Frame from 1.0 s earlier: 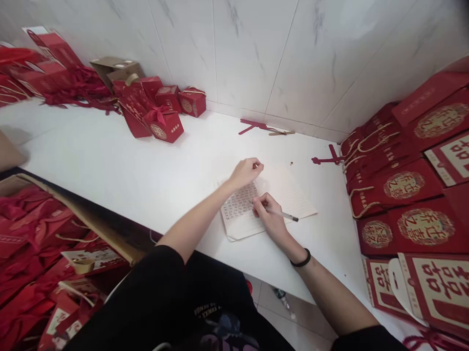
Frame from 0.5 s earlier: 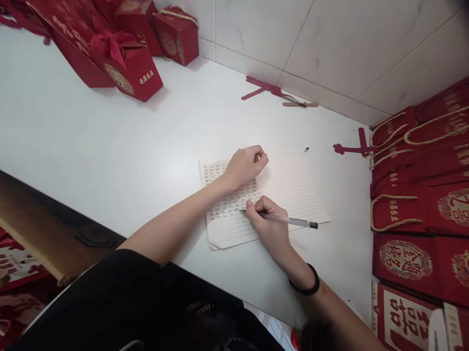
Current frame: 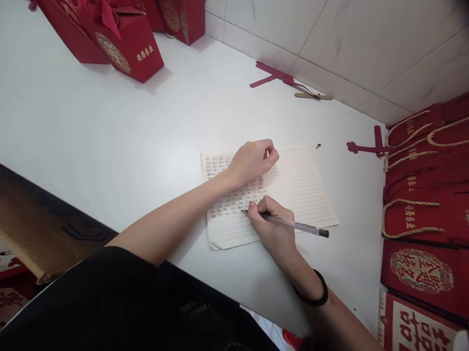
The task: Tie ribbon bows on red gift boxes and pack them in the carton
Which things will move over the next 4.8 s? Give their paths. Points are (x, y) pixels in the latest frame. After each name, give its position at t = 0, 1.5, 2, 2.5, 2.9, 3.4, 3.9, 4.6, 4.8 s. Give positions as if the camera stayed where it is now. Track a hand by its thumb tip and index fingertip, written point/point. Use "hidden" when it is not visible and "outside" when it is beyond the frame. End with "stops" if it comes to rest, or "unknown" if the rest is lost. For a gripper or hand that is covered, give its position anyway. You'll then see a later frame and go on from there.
clear pen with black cap: (287, 223) (332, 207) (322, 211) (311, 217) (301, 221) (271, 278) (281, 252) (269, 295) (257, 336)
red gift box with ribbon bow: (126, 41) (126, 41) (119, 40) (139, 60) (206, 208) (210, 228) (216, 232) (219, 231) (219, 235)
left hand: (272, 153)/(271, 162) (258, 136)/(259, 145) (135, 54)/(87, 13) (129, 47)/outside (179, 251)/(194, 169) (205, 242)/(201, 232) (209, 237)/(207, 238) (212, 233)/(210, 234) (215, 235)/(212, 236)
right hand: (252, 203)/(267, 221) (298, 180)/(303, 202) unknown

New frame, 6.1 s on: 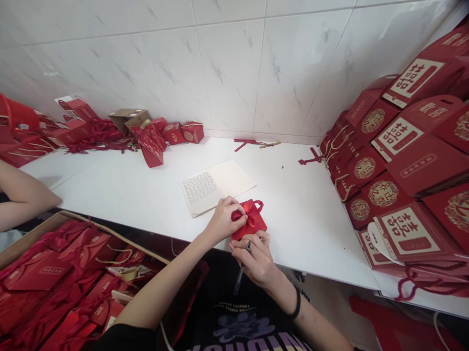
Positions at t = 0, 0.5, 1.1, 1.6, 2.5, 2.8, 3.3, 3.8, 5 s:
clear pen with black cap: (242, 269) (264, 259) (282, 246) (273, 243) (297, 225) (265, 217) (261, 219) (269, 226) (275, 233)
left hand: (245, 216)/(245, 217) (245, 215)/(245, 217) (246, 215)/(246, 218) (247, 215)/(246, 218) (246, 215)/(246, 217) (229, 222)/(237, 211) (236, 212)/(232, 218) (233, 212)/(227, 219) (230, 217)/(229, 220)
right hand: (238, 244)/(232, 256) (238, 247)/(245, 242) (267, 228)/(269, 223) (262, 234)/(263, 223) (283, 208)/(282, 203) (256, 206)/(249, 204) (255, 206)/(260, 210) (257, 217)/(258, 212) (261, 216)/(266, 219)

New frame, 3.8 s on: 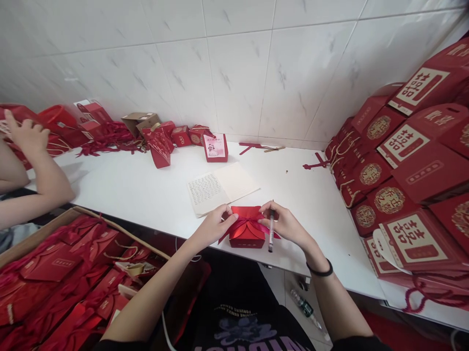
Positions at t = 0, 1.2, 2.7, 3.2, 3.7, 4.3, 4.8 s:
clear pen with black cap: (272, 228) (278, 236) hidden hidden hidden (232, 189) (263, 200)
red gift box with ribbon bow: (247, 227) (250, 228) (99, 249) (15, 310) (64, 274) hidden hidden
left hand: (237, 213)/(231, 220) (234, 218)/(233, 220) (88, 246)/(119, 228) (3, 316)/outside (76, 283)/(68, 257) (207, 182)/(210, 183) (241, 177)/(244, 178)
right hand: (261, 218)/(262, 214) (264, 218)/(270, 222) unknown

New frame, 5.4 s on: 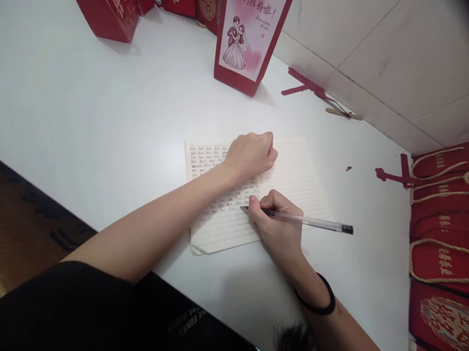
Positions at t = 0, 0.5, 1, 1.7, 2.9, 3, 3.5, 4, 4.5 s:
clear pen with black cap: (299, 219) (299, 221) (302, 221) (304, 221) (308, 194) (304, 197) (357, 225) outside outside
red gift box with pink wedding picture: (248, 41) (248, 41) (248, 41) (248, 41) (237, 40) (239, 54) (257, 231) (229, 347) outside
left hand: (267, 149)/(267, 153) (266, 149)/(267, 153) (267, 149)/(268, 153) (266, 149)/(268, 153) (227, 22)/outside unknown
right hand: (251, 197)/(270, 218) (251, 201)/(270, 220) (255, 200)/(274, 219) (257, 201)/(275, 220) (285, 169)/(278, 187) (286, 168)/(277, 187) (381, 183)/(336, 185) unknown

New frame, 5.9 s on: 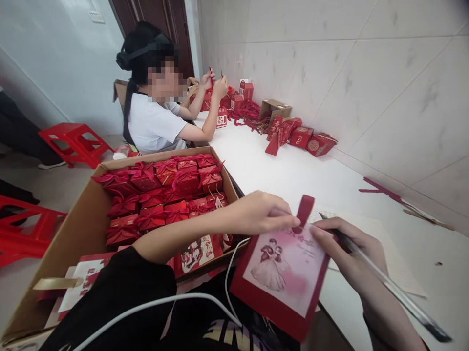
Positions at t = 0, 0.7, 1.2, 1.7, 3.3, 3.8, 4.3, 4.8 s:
clear pen with black cap: (381, 276) (375, 235) (286, 221) (217, 264) (272, 263) outside (401, 263) (400, 264)
red gift box with pink wedding picture: (282, 271) (304, 190) (248, 192) (215, 232) (217, 229) (217, 229) (217, 229) hidden
red gift box with cartoon couple: (196, 254) (193, 248) (191, 258) (182, 258) (194, 240) (194, 240) hidden hidden
left hand: (300, 225)/(291, 231) (221, 221)/(231, 225) (190, 241)/(205, 245) (178, 238)/(196, 243) (228, 210)/(235, 217) (262, 175)/(260, 178) (347, 236)/(340, 232) (349, 240)/(341, 239)
right hand: (311, 230)/(311, 237) (331, 193)/(340, 202) (269, 191)/(274, 201) (221, 231)/(220, 240) (269, 233)/(268, 234) (428, 271)/(391, 264) (373, 239)/(367, 251) (361, 238)/(369, 257)

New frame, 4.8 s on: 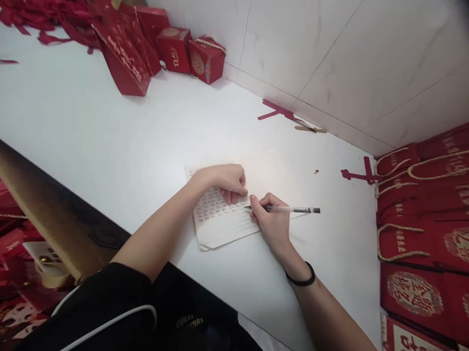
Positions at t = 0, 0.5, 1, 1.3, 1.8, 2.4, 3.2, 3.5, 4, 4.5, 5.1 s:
clear pen with black cap: (284, 209) (278, 211) (279, 211) (280, 211) (295, 202) (308, 199) (295, 194) (300, 195) (286, 224) (254, 253) (234, 246)
red tapered gift box with gold lettering: (126, 59) (126, 59) (126, 59) (126, 59) (126, 59) (126, 59) (118, 60) (136, 72) (213, 217) (212, 224) (211, 222)
left hand: (245, 198)/(238, 200) (247, 198)/(239, 200) (246, 199)/(239, 200) (245, 198)/(239, 200) (246, 199)/(238, 199) (234, 138)/(242, 145) (103, 25)/(99, 34) (93, 24)/(100, 31) (174, 235)/(171, 239) (199, 223)/(204, 214) (195, 228)/(217, 212)
right hand: (251, 195)/(261, 212) (246, 200)/(256, 215) (248, 201)/(258, 216) (249, 201)/(260, 216) (265, 194)/(276, 209) (282, 182)/(284, 197) (270, 182)/(273, 196) (278, 179)/(275, 195) (274, 196)/(260, 195) (224, 227)/(218, 234) (224, 220)/(225, 223)

